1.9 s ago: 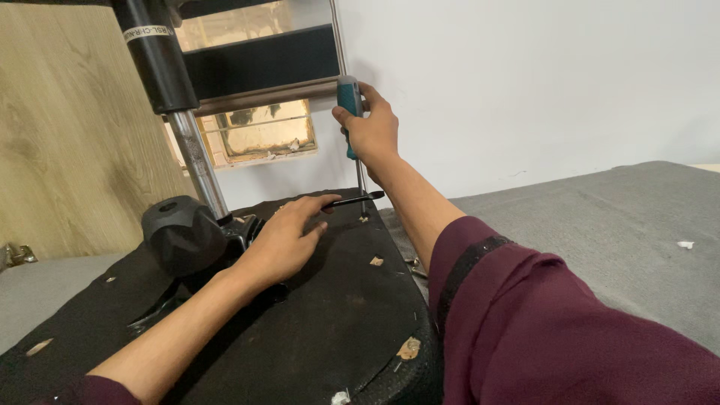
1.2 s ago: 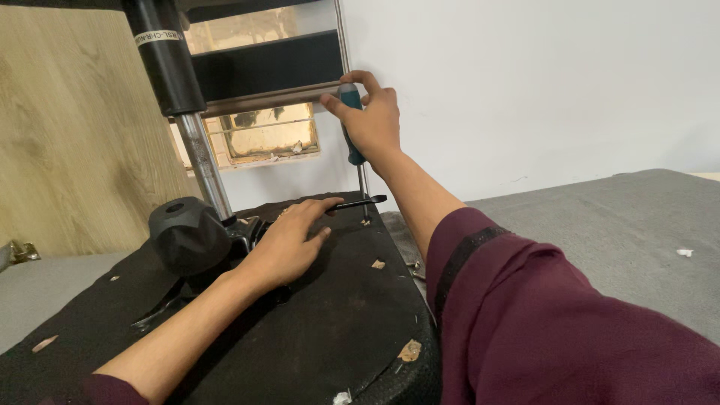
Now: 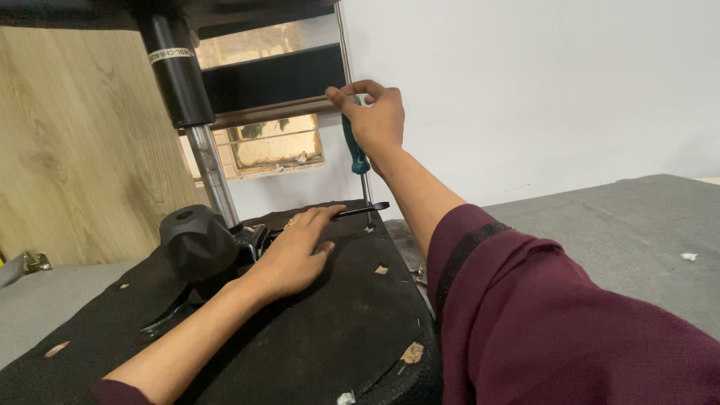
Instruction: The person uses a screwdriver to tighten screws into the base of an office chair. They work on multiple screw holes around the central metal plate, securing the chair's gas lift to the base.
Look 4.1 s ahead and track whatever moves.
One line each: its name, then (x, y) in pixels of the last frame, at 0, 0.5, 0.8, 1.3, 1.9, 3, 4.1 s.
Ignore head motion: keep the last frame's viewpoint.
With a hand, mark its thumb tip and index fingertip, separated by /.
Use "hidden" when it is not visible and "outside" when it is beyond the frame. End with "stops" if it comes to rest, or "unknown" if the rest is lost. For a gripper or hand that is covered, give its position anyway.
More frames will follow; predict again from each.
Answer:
left hand: (332, 246)/(340, 206) (323, 246)/(338, 205) stops
right hand: (331, 92)/(344, 98) (339, 96)/(337, 91) (335, 101)/(341, 100) (344, 99)/(342, 91) (346, 107)/(350, 93) (344, 95)/(347, 92) (343, 98)/(351, 88)

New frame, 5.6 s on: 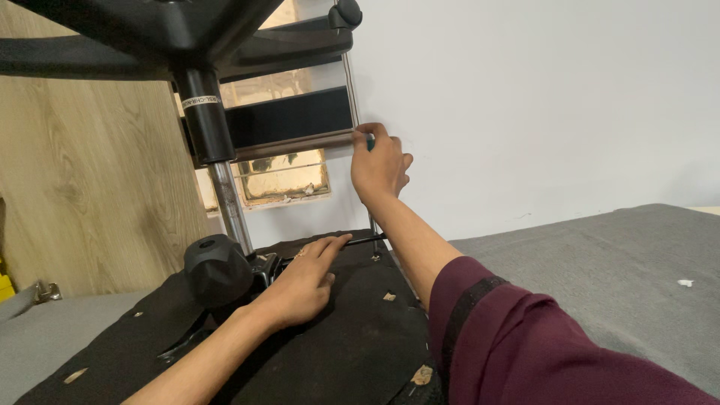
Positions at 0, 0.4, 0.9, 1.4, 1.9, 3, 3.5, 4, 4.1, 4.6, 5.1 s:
right hand: (357, 136)/(359, 133) (355, 139)/(356, 133) (347, 145)/(360, 132) (350, 152)/(357, 135) (342, 151)/(345, 126) (338, 145)/(352, 135) (349, 146)/(352, 135) (350, 142)/(354, 133) (358, 140)/(357, 129) (361, 138)/(362, 132) (356, 143)/(362, 132)

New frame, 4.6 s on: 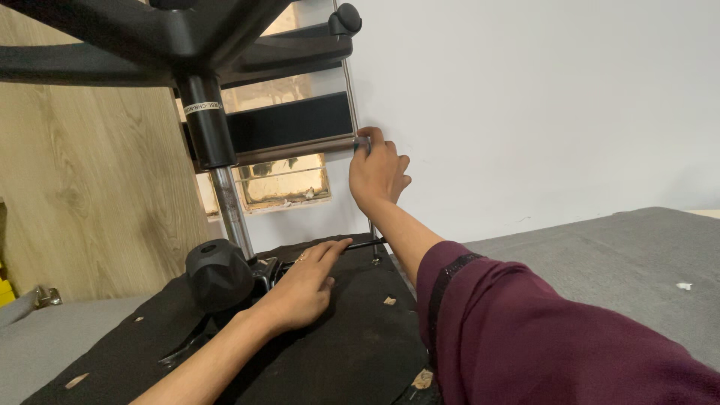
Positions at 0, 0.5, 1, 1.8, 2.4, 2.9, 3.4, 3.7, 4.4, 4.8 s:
right hand: (360, 142)/(360, 136) (354, 147)/(360, 137) (359, 146)/(364, 135) (365, 145)/(364, 124) (366, 150)/(380, 127) (355, 161)/(363, 149) (361, 171)/(373, 161) (350, 172)/(365, 172) (372, 167)/(367, 179) (369, 175)/(370, 175)

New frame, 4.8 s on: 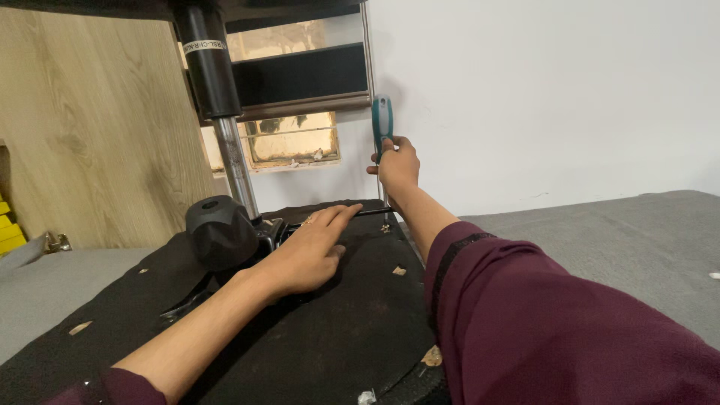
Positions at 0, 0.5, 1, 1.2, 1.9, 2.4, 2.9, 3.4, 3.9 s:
left hand: (339, 251)/(356, 205) (339, 251)/(355, 206) (339, 252)/(355, 205) (336, 251)/(354, 204) (336, 252)/(352, 207) (291, 170)/(319, 174) (274, 165)/(319, 176) (287, 178)/(329, 190) (290, 182)/(332, 197)
right hand: (385, 136)/(386, 137) (396, 130)/(388, 139) (392, 130)/(393, 141) (375, 141)/(389, 144) (371, 148)/(392, 140) (372, 145)/(390, 138) (374, 146)/(389, 139) (375, 145)/(392, 133) (383, 140)/(390, 128)

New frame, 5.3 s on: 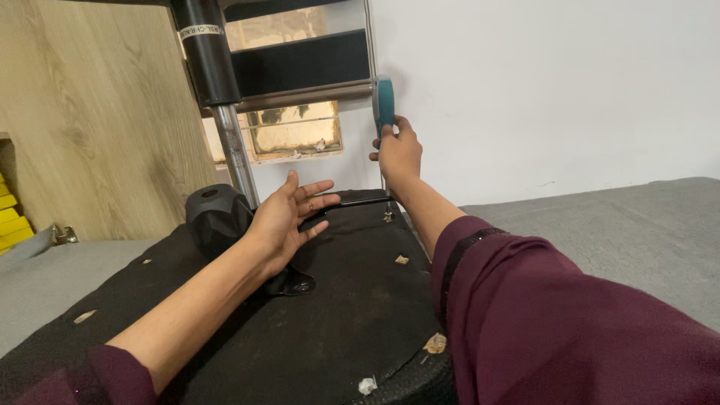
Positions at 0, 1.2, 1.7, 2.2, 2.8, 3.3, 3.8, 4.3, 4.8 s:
right hand: (385, 124)/(390, 115) (375, 135)/(387, 126) (380, 127)/(387, 122) (389, 129)/(391, 123) (385, 122)/(388, 123) (376, 124)/(396, 124) (375, 127)/(380, 134) (372, 137)/(387, 129) (371, 130)/(384, 128)

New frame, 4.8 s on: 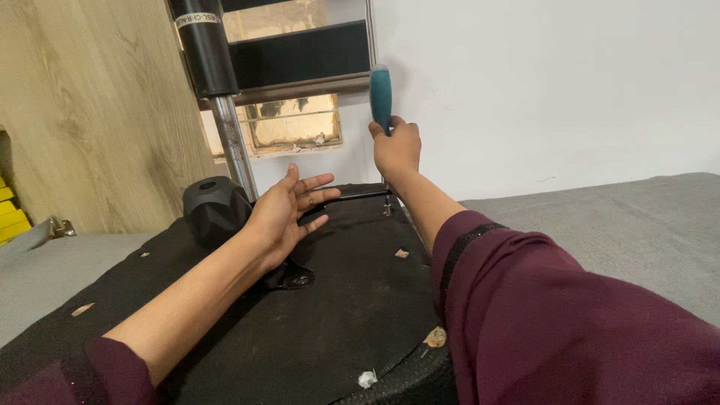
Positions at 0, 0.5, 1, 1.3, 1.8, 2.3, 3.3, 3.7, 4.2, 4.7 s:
right hand: (373, 123)/(385, 122) (373, 123)/(384, 124) (367, 123)/(385, 118) (366, 120)/(389, 119) (371, 117)/(389, 118) (379, 115)/(387, 126) (387, 112)/(398, 114) (387, 118)/(394, 111) (377, 116)/(386, 115) (390, 114)/(385, 117)

